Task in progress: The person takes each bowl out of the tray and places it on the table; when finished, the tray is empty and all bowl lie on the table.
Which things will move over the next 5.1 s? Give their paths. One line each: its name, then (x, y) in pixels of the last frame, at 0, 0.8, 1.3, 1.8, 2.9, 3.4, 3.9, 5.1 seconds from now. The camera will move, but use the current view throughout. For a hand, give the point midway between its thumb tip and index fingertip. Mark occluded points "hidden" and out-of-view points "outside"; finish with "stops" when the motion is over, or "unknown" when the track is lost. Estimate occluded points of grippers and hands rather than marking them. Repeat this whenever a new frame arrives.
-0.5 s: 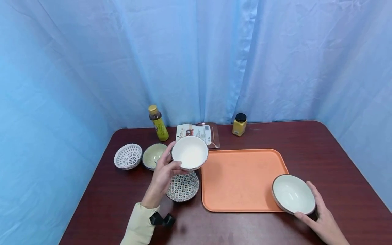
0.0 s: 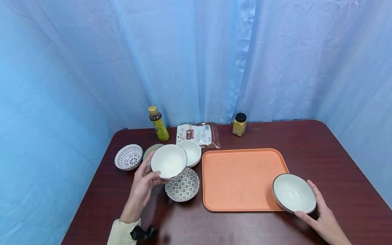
white bowl with scalloped rim: (169, 162) (143, 174) (141, 184) (146, 187) stops
left hand: (160, 161) (135, 175) (134, 184) (139, 186) (135, 185) (135, 170) (185, 159) (266, 172)

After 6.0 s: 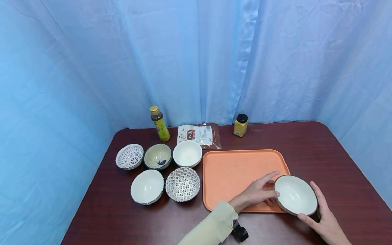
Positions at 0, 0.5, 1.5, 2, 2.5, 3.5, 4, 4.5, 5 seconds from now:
white bowl with smooth dark rim: (296, 196) (294, 195) (253, 170) (231, 163) (203, 161) (152, 163) (123, 169) (114, 179) (114, 185)
left hand: (282, 181) (283, 183) (242, 162) (220, 156) (193, 155) (143, 161) (113, 168) (106, 178) (107, 184)
right hand: (306, 192) (306, 193) (296, 194) stops

